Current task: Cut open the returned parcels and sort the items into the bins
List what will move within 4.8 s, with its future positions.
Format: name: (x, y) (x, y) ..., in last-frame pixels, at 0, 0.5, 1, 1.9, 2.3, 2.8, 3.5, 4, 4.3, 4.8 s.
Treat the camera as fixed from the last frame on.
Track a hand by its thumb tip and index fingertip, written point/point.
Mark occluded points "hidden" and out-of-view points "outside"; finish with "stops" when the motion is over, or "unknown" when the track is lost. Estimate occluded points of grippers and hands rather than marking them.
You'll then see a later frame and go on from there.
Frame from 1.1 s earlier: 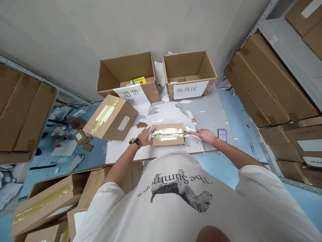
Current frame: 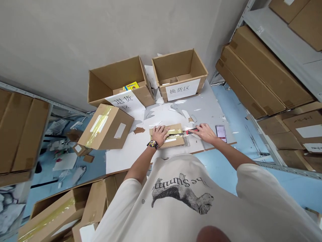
red and black utility knife: (191, 131) (192, 130) (190, 129) (193, 137) (193, 136) (190, 135) (198, 128) (142, 146) (142, 149) (137, 155)
left hand: (169, 135)/(171, 128) (169, 134)/(171, 128) (168, 133)/(169, 128) (180, 147)/(178, 136) (178, 147)/(178, 136) (178, 147)/(179, 136) (179, 143)/(173, 130) (143, 147)/(146, 143) (145, 149)/(150, 146) (142, 153)/(148, 151)
right hand: (199, 135)/(189, 131) (198, 131)/(191, 127) (195, 129)/(188, 126) (197, 136)/(193, 136) (193, 134)/(195, 138) (193, 134)/(195, 138) (196, 134)/(195, 129) (165, 150)/(162, 140) (165, 150)/(164, 144) (165, 143)/(164, 139)

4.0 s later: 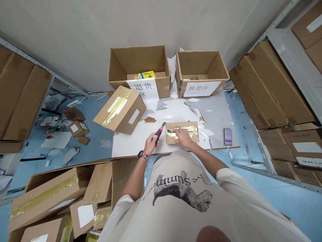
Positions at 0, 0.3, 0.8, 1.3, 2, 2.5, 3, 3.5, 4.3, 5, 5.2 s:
red and black utility knife: (158, 134) (159, 137) (154, 141) (156, 143) (160, 133) (161, 133) (144, 128) (151, 134) (145, 134) stops
left hand: (159, 134)/(158, 132) (159, 137)/(162, 135) (156, 140)/(159, 140) (154, 146)/(156, 140) (158, 135)/(161, 130) (160, 134)/(164, 130) (144, 131)/(144, 126) (152, 136)/(150, 132) (176, 130)/(177, 123) (173, 142)/(177, 134) (171, 141)/(174, 134)
right hand: (175, 141)/(174, 132) (176, 142)/(175, 136) (178, 134)/(176, 131) (177, 130)/(173, 123) (176, 129)/(172, 124) (176, 131)/(172, 125) (177, 131)/(172, 124) (189, 131)/(187, 123) (183, 134)/(183, 130) (179, 142)/(178, 138) (184, 141)/(183, 137)

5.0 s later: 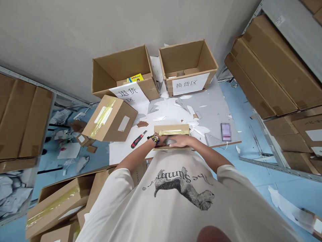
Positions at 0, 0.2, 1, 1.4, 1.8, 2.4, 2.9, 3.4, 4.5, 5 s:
small taped cardboard parcel: (172, 135) (172, 136) (175, 131) (176, 128) (171, 121) (168, 130) (164, 135) (168, 141) (155, 126) (153, 128)
small green product box: hidden (175, 137) (175, 137) (175, 137) (175, 137) (175, 137) (166, 136) (172, 133) (174, 136) (170, 137)
left hand: (166, 145)/(171, 136) (165, 144)/(168, 136) (170, 137)/(171, 117) (160, 144)/(164, 125) (162, 142)/(163, 125) (164, 145)/(168, 134) (165, 142)/(162, 123) (169, 132)/(163, 119) (159, 130)/(157, 123) (173, 139)/(171, 129)
right hand: (170, 145)/(170, 141) (177, 143)/(176, 139) (182, 134)/(181, 120) (184, 122)/(182, 119) (177, 120)/(175, 116) (175, 136)/(167, 131) (175, 134)/(170, 124) (179, 134)/(174, 124) (174, 138)/(176, 128) (174, 139)/(172, 129)

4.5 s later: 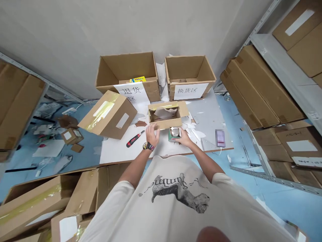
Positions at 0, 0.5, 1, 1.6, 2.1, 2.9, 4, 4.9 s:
white bottle: (175, 132) (170, 134) (170, 135) (170, 131) (169, 120) (172, 115) (165, 117) (167, 120)
left hand: (159, 130)/(157, 123) (172, 140)/(170, 130) (171, 141)/(169, 132) (172, 139)/(169, 131) (155, 125)/(168, 125) (164, 126)/(165, 118) (158, 130)/(160, 123) (160, 131)/(162, 124)
right hand: (173, 139)/(175, 130) (172, 140)/(171, 130) (171, 138)/(171, 135) (170, 133)/(168, 126) (177, 108)/(177, 101) (176, 106)/(173, 99) (168, 111)/(166, 106) (170, 116)/(168, 111)

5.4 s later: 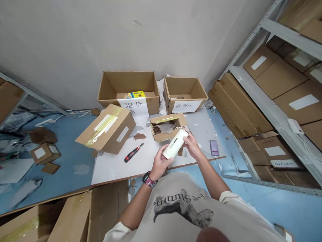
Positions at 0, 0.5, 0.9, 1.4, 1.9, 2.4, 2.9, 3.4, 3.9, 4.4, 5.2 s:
small green product box: (178, 146) (175, 145) (178, 148) (173, 149) (178, 150) (177, 149) (175, 149) (174, 148) (176, 149) (200, 115) (186, 99)
white bottle: (176, 144) (186, 130) (183, 137) (188, 141) (183, 140) (189, 140) (175, 148) (176, 149) (176, 150) (200, 116) hidden
left hand: (174, 158)/(168, 145) (174, 148)/(173, 141) (179, 153)/(175, 142) (176, 153)/(176, 147) (178, 153)/(178, 147) (175, 153)/(177, 146) (177, 153)/(174, 146) (176, 153)/(173, 145) (175, 154)/(175, 147) (200, 121)/(196, 112) (184, 93)/(184, 91)
right hand: (182, 137)/(182, 130) (192, 129)/(195, 120) (187, 137)/(188, 129) (194, 137)/(195, 131) (190, 136)/(193, 133) (194, 140)/(199, 137) (179, 152)/(172, 143) (177, 152)/(172, 147) (177, 153)/(176, 145) (200, 121)/(202, 107) (184, 102)/(183, 99)

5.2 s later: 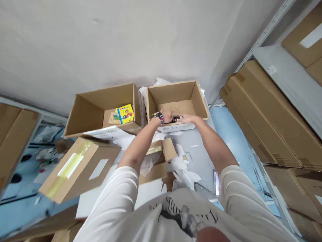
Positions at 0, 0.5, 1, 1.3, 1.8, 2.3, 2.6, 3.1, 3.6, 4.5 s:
small taped cardboard parcel: (153, 160) (153, 160) (155, 162) (182, 191) outside hidden hidden hidden hidden hidden
large cardboard parcel with yellow tape: (80, 168) (80, 168) (80, 168) (80, 168) (80, 168) (80, 168) (80, 168) (81, 175) (90, 174) (141, 218)
left hand: (175, 111)/(175, 106) (117, 167)/(122, 165) (138, 166)/(138, 161) (162, 179)/(164, 170) outside (185, 221)/(185, 208) (113, 226)/(117, 215) (63, 199)/(67, 193) (68, 192)/(66, 180) (132, 232)/(132, 203)
right hand: (176, 121)/(176, 116) (179, 152)/(177, 150) (170, 166)/(172, 167) (202, 215)/(200, 209) outside outside/(256, 240) (167, 214)/(170, 196) (98, 170)/(107, 157) (111, 167)/(123, 152) unknown

